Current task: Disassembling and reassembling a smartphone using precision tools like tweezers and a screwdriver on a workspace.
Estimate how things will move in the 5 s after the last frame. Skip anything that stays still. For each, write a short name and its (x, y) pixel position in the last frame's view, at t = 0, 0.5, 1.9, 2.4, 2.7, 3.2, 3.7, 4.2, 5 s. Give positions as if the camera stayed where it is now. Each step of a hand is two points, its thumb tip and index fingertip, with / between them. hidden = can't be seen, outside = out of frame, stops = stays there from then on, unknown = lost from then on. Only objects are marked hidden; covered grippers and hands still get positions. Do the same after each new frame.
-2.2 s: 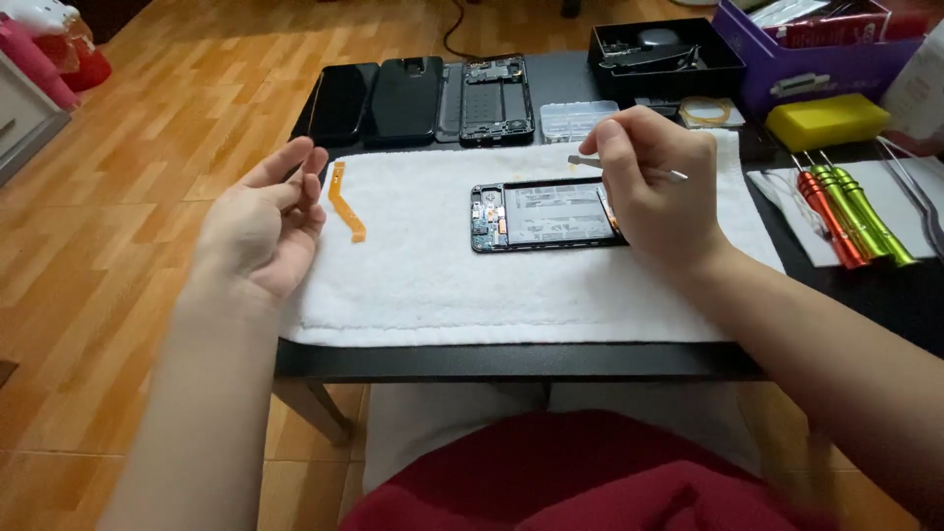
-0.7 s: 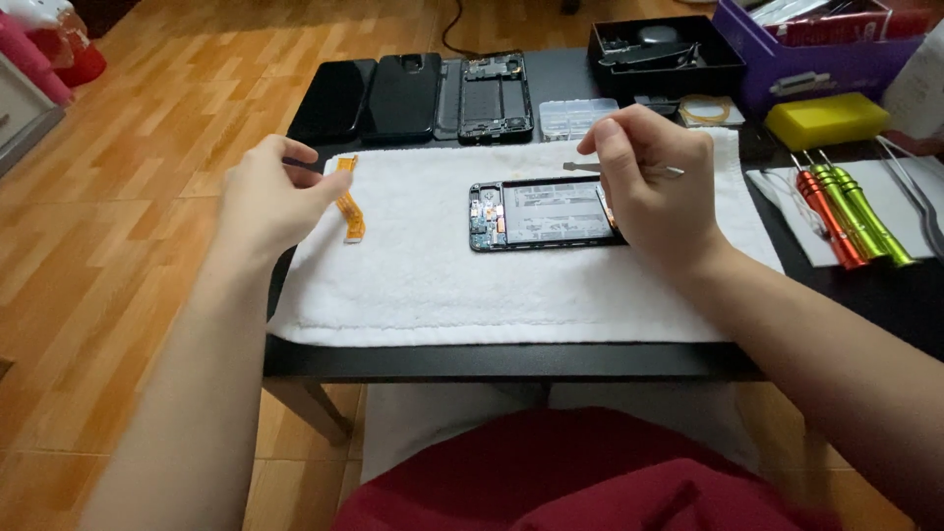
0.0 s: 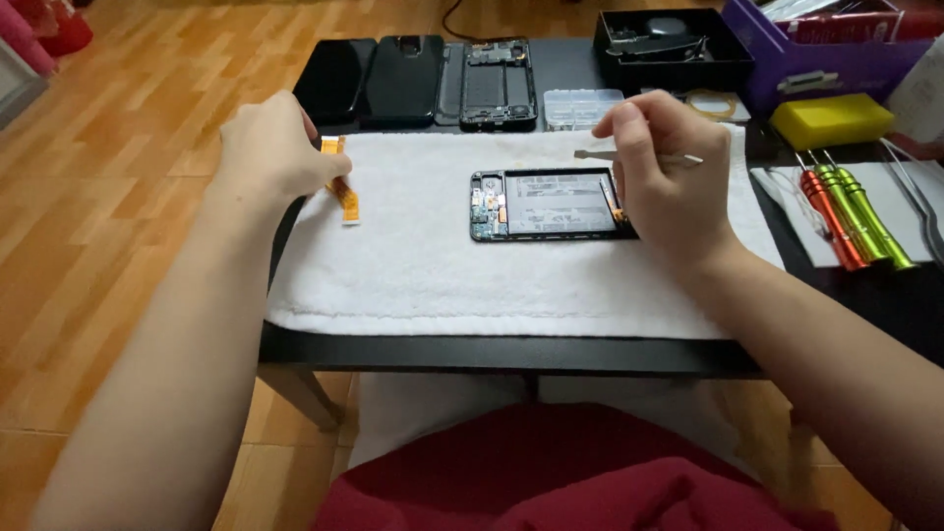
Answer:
small thin flex cable: (609, 202) (609, 202) (609, 202) (609, 202) (609, 202) (591, 207) (599, 192) (332, 157) (333, 223)
metal pry tool: (637, 156) (678, 111) (670, 138) (659, 145) (653, 157) (657, 147) stops
left hand: (341, 169)/(315, 150) (474, 108)/(487, 96) (589, 221)/(577, 162) (592, 238)/(581, 176) (593, 238)/(581, 177) (584, 218)/(560, 174) (596, 217)/(580, 225) (337, 177)/(332, 180) (320, 214)/(319, 220)
right hand: (624, 108)/(602, 143) (648, 93)/(652, 94) (659, 114)/(652, 114) (648, 121)/(646, 125) (644, 124)/(632, 127) (648, 119)/(643, 123) (646, 119)/(638, 126) stops

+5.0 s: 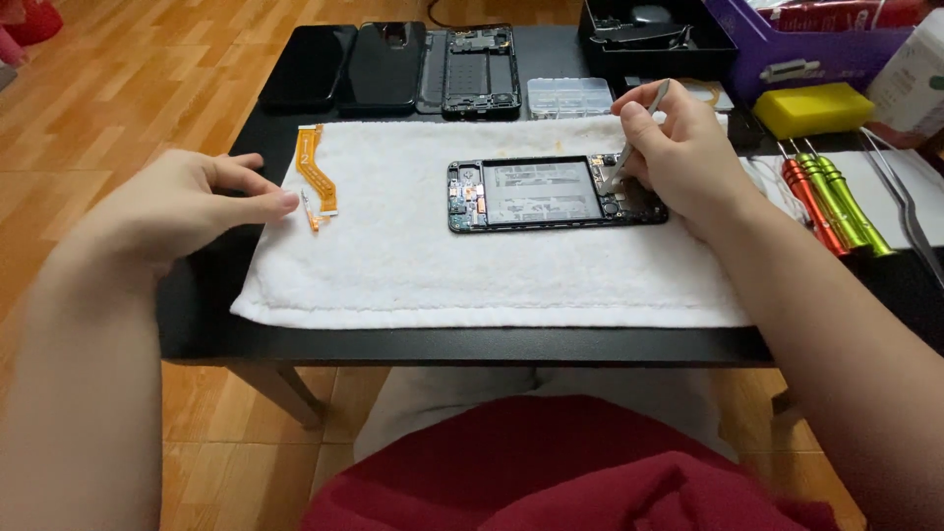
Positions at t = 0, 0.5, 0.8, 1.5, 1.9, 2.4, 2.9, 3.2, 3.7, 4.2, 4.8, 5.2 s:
small thin flex cable: (310, 212) (310, 203) (285, 196) (306, 193) stops
metal pry tool: (637, 133) (637, 132) (637, 132) (638, 132) (638, 132) (685, 104) (695, 106) (694, 112) (680, 109) (670, 115) (650, 125) (650, 124)
opened smartphone with battery: (555, 193) (555, 193) (555, 193) (555, 193) (555, 193) (555, 193) (555, 193) (555, 192) (554, 190) (538, 176) stops
left hand: (296, 204)/(296, 210) (317, 232)/(310, 221) (291, 216)/(287, 210) (303, 205)/(303, 203) (311, 203)/(307, 199) (307, 206)/(313, 197) (573, 169)/(557, 150) (621, 234)/(599, 144) (619, 230)/(599, 137) (606, 203)/(602, 166) (611, 185)/(598, 175) (613, 186)/(598, 175)
right hand: (627, 106)/(617, 112) (627, 107)/(618, 114) (628, 106)/(617, 113) (628, 105)/(619, 115) (627, 105)/(618, 114) (705, 52)/(677, 102) (721, 57)/(684, 100) (714, 52)/(684, 115) (699, 55)/(659, 123) (690, 65)/(648, 119) (654, 85)/(632, 131) (661, 80)/(634, 125)

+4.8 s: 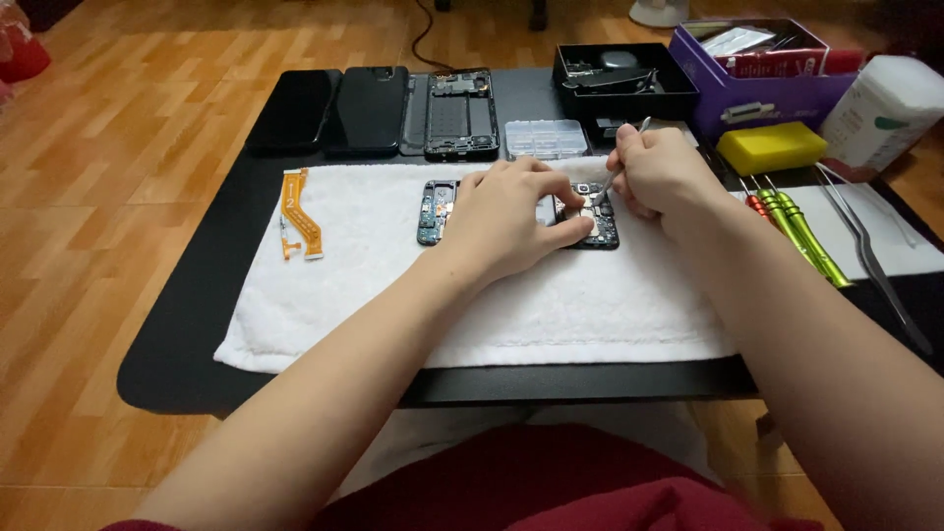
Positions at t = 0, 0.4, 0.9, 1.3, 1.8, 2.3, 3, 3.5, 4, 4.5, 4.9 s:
metal pry tool: (622, 162) (623, 162) (615, 162) (618, 161) (624, 150) (639, 154) (669, 140) (662, 143) (640, 146) (614, 155) (604, 156)
small black camera module: hidden hidden hidden hidden hidden (593, 206) (589, 186) (316, 176) stops
left hand: (587, 224)/(574, 213) (588, 225)/(574, 213) (588, 223)/(572, 215) (585, 221)/(573, 212) (585, 220)/(571, 210) (602, 217)/(584, 208) (614, 195)/(612, 191) (319, 179)/(316, 178) (323, 148)/(328, 152) (578, 206)/(579, 183) (577, 209)/(586, 181)
right hand: (624, 126)/(607, 168) (630, 122)/(608, 163) (618, 125)/(599, 168) (627, 122)/(603, 164) (625, 123)/(599, 164) (657, 108)/(626, 151) (697, 97)/(656, 133) (682, 102)/(655, 140) (652, 98)/(625, 152) (610, 129)/(601, 188) (598, 132)/(593, 194)

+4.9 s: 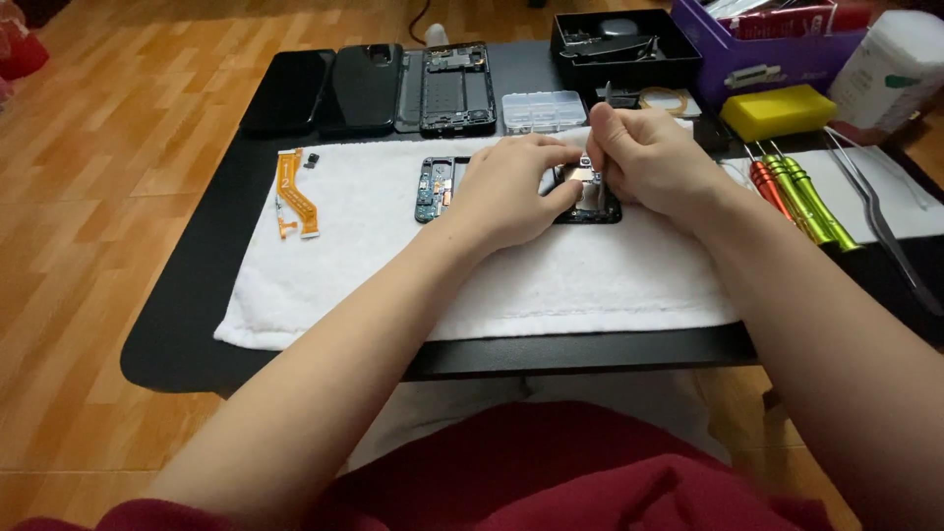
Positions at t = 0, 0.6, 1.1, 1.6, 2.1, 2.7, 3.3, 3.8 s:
metal pry tool: (603, 127) (689, 101) (667, 108) (641, 109) (649, 110) (664, 112) (579, 125) (570, 155)
opened smartphone with battery: (518, 189) (517, 189) (517, 187) (517, 188) (516, 190) (537, 190) (585, 197) (584, 199)
left hand: (577, 183)/(586, 154) (568, 193)/(608, 201) (585, 198)/(604, 204) (486, 154)/(508, 132) (376, 75)/(444, 96) (345, 84)/(434, 82) (386, 69)/(499, 69) (387, 69)/(478, 88)
right hand: (596, 102)/(592, 167) (722, 53)/(683, 96) (675, 49)/(648, 120) (655, 67)/(640, 102) (659, 66)/(644, 104) (669, 67)/(662, 106) (585, 100)/(567, 123) (568, 128)/(558, 161)

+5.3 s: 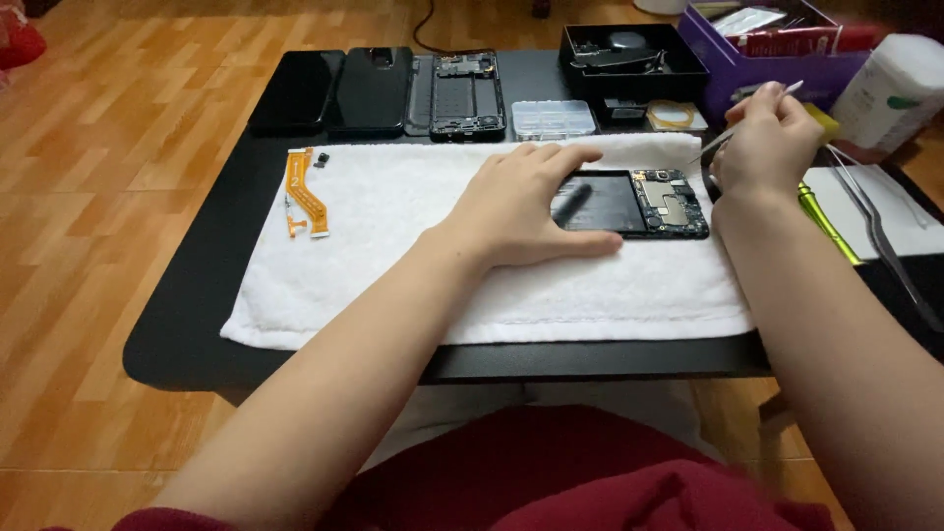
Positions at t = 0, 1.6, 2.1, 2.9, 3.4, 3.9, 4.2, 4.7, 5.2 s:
metal pry tool: (745, 124) (676, 170) stops
opened smartphone with battery: (602, 204) (549, 203) (549, 203) (549, 203) (557, 204) stops
red precision screwdriver: hidden (774, 221) (847, 172) (504, 110) (504, 104) (499, 107) (500, 110) (498, 108) (488, 100)
left hand: (619, 245)/(605, 160) (391, 72)/(479, 105) (358, 77)/(441, 82) (386, 75)/(441, 83) (453, 153)/(480, 143) (477, 143)/(485, 147) (471, 146)/(485, 149) (460, 152)/(480, 151) (467, 162)/(487, 146)
right hand: (777, 86)/(738, 117) (736, 202)/(784, 204) (809, 118)/(819, 114) (505, 75)/(489, 132) (490, 111)/(495, 144) (483, 120)/(484, 150) (486, 115)/(489, 152) (478, 124)/(478, 151) (467, 121)/(484, 159)

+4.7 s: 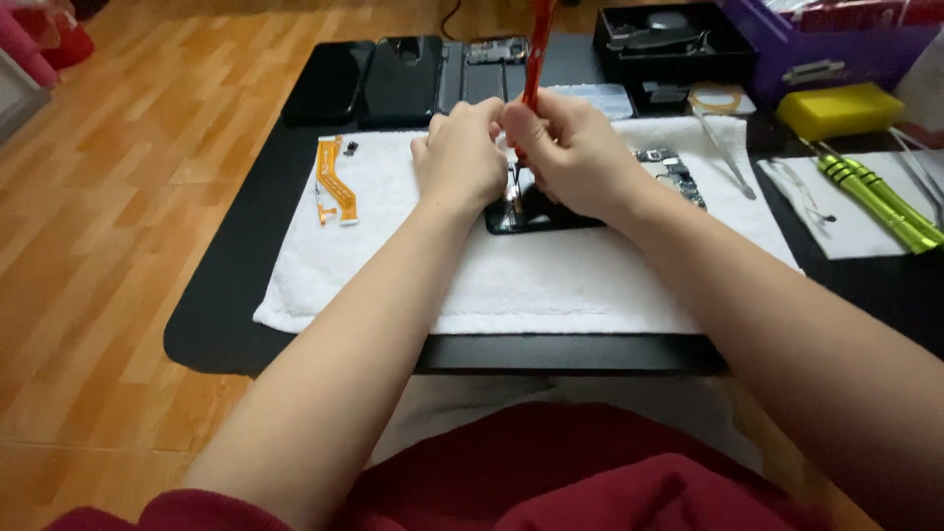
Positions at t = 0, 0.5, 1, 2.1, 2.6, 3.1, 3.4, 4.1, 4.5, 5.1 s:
left hand: (488, 140)/(509, 139) (495, 150)/(515, 134) (501, 142)/(520, 133) (503, 135)/(518, 140) (507, 132)/(522, 126) (508, 129)/(516, 136) (497, 130)/(516, 140) (498, 132)/(522, 132) stops
right hand: (508, 108)/(507, 138) (496, 107)/(513, 146) (498, 129)/(506, 133) (525, 150)/(527, 141) (509, 107)/(515, 126) (513, 119)/(514, 117) (522, 118)/(516, 132) (509, 133)/(513, 121) (523, 131)/(512, 130) (502, 117)/(515, 135)

